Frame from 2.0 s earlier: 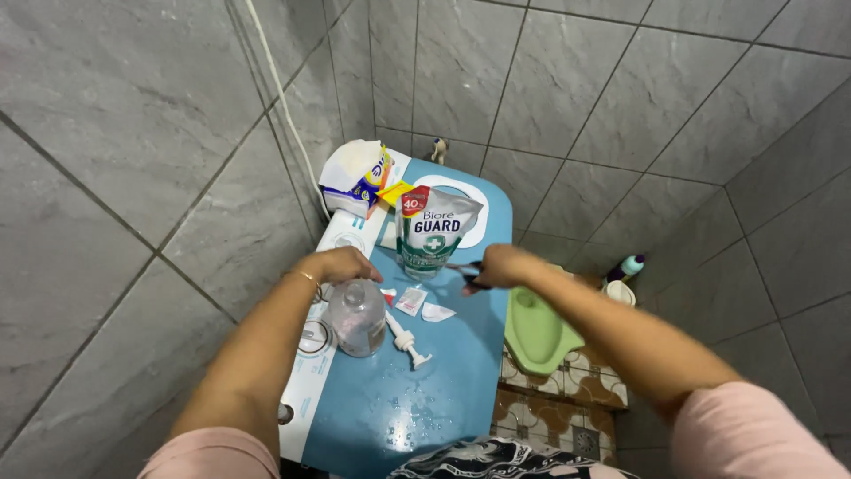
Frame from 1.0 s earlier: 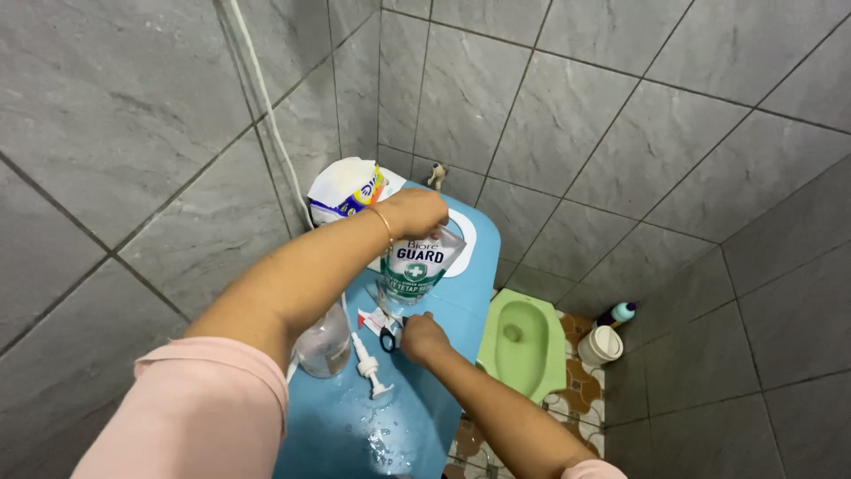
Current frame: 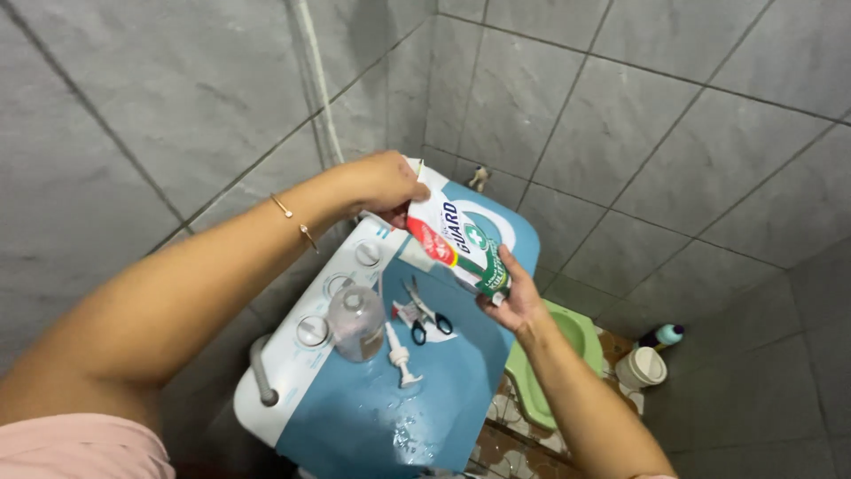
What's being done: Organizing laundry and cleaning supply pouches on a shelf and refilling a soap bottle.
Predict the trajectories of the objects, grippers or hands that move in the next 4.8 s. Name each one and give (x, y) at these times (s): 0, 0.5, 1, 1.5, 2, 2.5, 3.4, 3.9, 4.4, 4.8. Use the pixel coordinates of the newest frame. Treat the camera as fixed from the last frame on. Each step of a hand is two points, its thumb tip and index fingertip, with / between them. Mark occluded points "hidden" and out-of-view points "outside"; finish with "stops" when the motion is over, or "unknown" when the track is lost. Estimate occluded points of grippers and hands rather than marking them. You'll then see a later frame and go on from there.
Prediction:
white and green Biore Guard refill pouch: (459, 236) (430, 244) (429, 244) (427, 241) (425, 237) (424, 237) (420, 225) (415, 217) (413, 212) (407, 209)
left hand: (429, 193)/(418, 211) (379, 219)/(365, 232) (373, 231)/(360, 244) (368, 234)/(367, 248) (365, 234)/(366, 248) (363, 235)/(362, 252) (352, 232)/(360, 240) (345, 232)/(355, 241) (342, 233)/(349, 248) (337, 234)/(349, 241)
right hand: (504, 246)/(474, 250) (473, 247)/(463, 241) (469, 246)/(477, 217) (468, 238)/(478, 209) (467, 231)/(474, 203) (466, 227)/(473, 201) (466, 208)/(473, 176) (462, 195)/(467, 159) (460, 184)/(466, 147) (458, 178)/(464, 133)

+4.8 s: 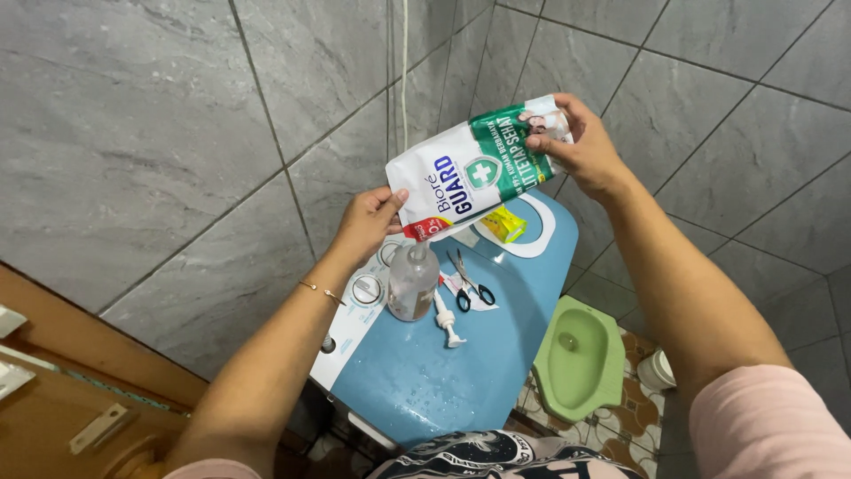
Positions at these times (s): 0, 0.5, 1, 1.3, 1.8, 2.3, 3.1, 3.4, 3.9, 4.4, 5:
white and green Biore Guard refill pouch: (473, 173) (469, 172) (465, 173) (463, 173) (461, 173) (460, 173) (456, 177) (454, 181) (455, 183) stops
left hand: (405, 194)/(413, 203) (400, 197)/(410, 205) (398, 201)/(409, 210) (396, 202)/(407, 209) (395, 204)/(406, 209) (393, 206)/(404, 208) (390, 208)/(403, 208) stops
right hand: (529, 143)/(536, 103) (523, 141)/(530, 96) (519, 142)/(525, 97) (518, 143)/(523, 96) (516, 142)/(523, 90) (513, 142)/(521, 90) (503, 147)/(511, 98) (502, 151)/(510, 103) (501, 152)/(508, 104) (500, 158)/(508, 108) (498, 161)/(504, 112)

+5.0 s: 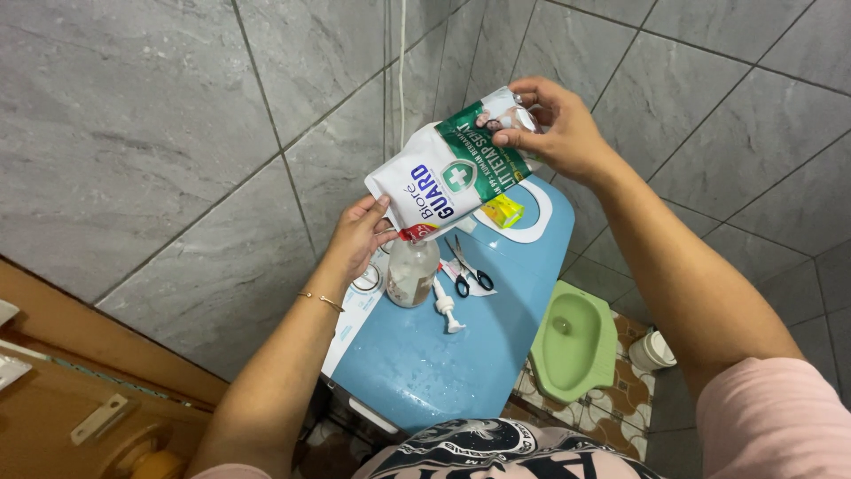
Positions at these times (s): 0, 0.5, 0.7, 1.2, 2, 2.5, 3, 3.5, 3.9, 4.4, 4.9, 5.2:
left hand: (384, 198)/(398, 195) (411, 205)/(403, 178) (416, 206)/(407, 179) (397, 183)/(409, 173) (380, 170)/(385, 160) (490, 137)/(519, 102) (495, 132)/(504, 103) (495, 122)/(499, 97) (490, 114)/(492, 94) (491, 115)/(492, 94) (492, 132)/(499, 107) (495, 123)/(496, 118)
right hand: (498, 142)/(504, 92) (496, 145)/(503, 94) (498, 146)/(505, 96) (493, 148)/(521, 110) (498, 151)/(505, 132) (497, 145)/(523, 126) (500, 163)/(521, 139) (515, 175)/(544, 163) (510, 167)/(539, 163) (499, 164)/(506, 147) stops

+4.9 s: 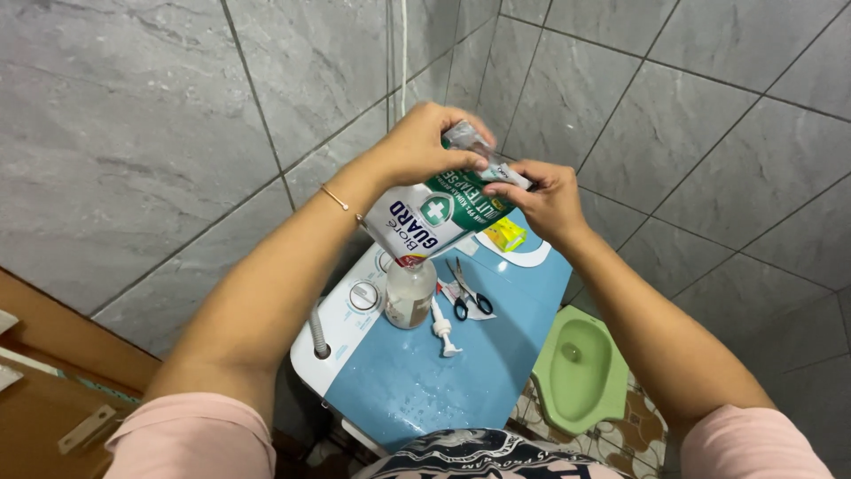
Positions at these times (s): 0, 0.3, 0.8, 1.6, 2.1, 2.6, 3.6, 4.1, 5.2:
white and green Biore Guard refill pouch: (437, 205) (438, 200) (435, 202) (443, 202) (450, 195) (450, 189) (451, 183) stops
left hand: (480, 162)/(487, 138) (484, 152)/(486, 148) (479, 144)/(483, 139) (352, 221)/(381, 202) (372, 202)/(398, 205) (373, 194)/(400, 195) (371, 187)/(400, 186) stops
right hand: (491, 190)/(492, 179) (493, 192)/(497, 179) (491, 186)/(495, 176) (497, 186)/(493, 191) (504, 179)/(500, 185) (510, 172)/(503, 177) (514, 162)/(507, 170) (515, 156)/(507, 166) (520, 147)/(507, 163)

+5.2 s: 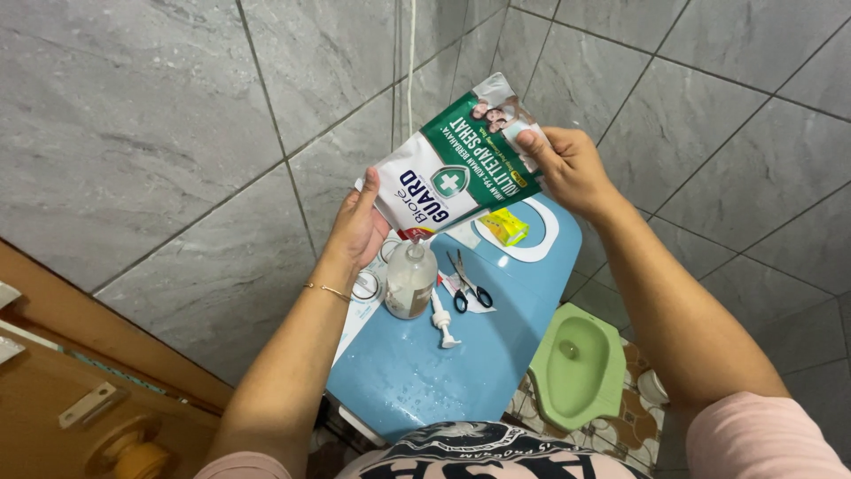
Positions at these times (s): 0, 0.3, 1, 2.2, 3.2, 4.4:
right hand: (523, 136)/(510, 153) (525, 136)/(512, 154) (522, 138)/(509, 153) (525, 136)/(509, 157) (531, 133)/(511, 161) (527, 138)/(508, 172)

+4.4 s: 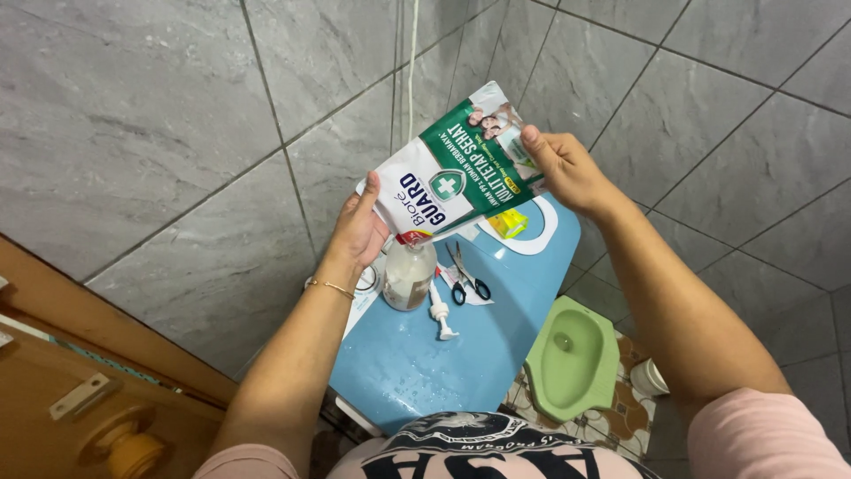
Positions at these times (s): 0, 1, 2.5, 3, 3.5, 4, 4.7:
left hand: (371, 175)/(397, 172) (372, 176)/(400, 173) (391, 200)/(399, 191) (394, 199)/(404, 184) (408, 202)/(409, 183) (418, 236)/(417, 216) (413, 247)/(411, 220)
right hand: (529, 132)/(509, 166) (537, 130)/(509, 162) (525, 166)/(512, 169) (527, 174)/(515, 175) (527, 192)/(515, 179) stops

